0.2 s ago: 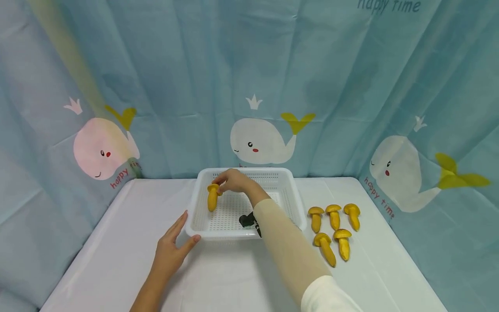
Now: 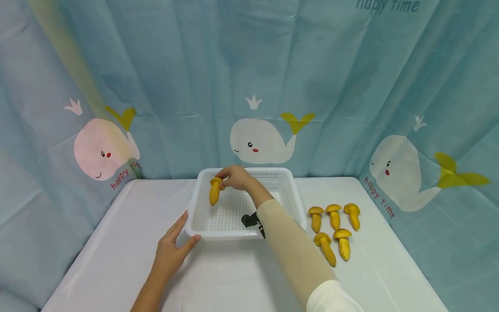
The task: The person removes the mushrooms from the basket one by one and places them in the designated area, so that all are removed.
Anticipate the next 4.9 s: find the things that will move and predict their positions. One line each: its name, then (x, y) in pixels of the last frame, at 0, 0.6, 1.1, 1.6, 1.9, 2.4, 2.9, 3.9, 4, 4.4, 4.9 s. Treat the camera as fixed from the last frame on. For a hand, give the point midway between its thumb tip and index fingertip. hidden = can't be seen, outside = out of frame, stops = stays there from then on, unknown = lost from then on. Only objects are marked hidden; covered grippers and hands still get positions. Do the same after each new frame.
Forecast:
yellow mushroom: (215, 190) (220, 188) (227, 188) (236, 190) (247, 193) (269, 202) (297, 209) (338, 220) (339, 221) (350, 223) (357, 227)
right hand: (211, 183) (218, 179) (223, 178) (232, 179) (244, 182) (267, 191) (297, 199) (340, 214) (342, 214) (351, 215) (358, 219)

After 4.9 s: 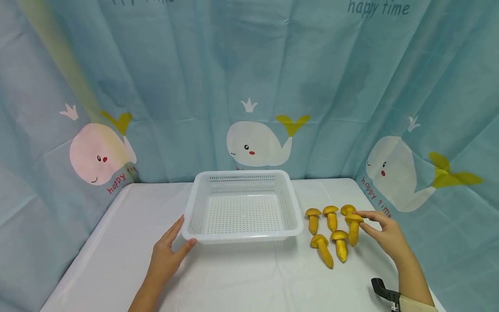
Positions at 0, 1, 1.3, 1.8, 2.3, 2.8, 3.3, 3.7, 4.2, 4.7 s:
yellow mushroom: (354, 228) (359, 241) stops
right hand: (355, 220) (355, 229) (356, 230) (356, 231) (356, 232) (357, 230) (360, 226) stops

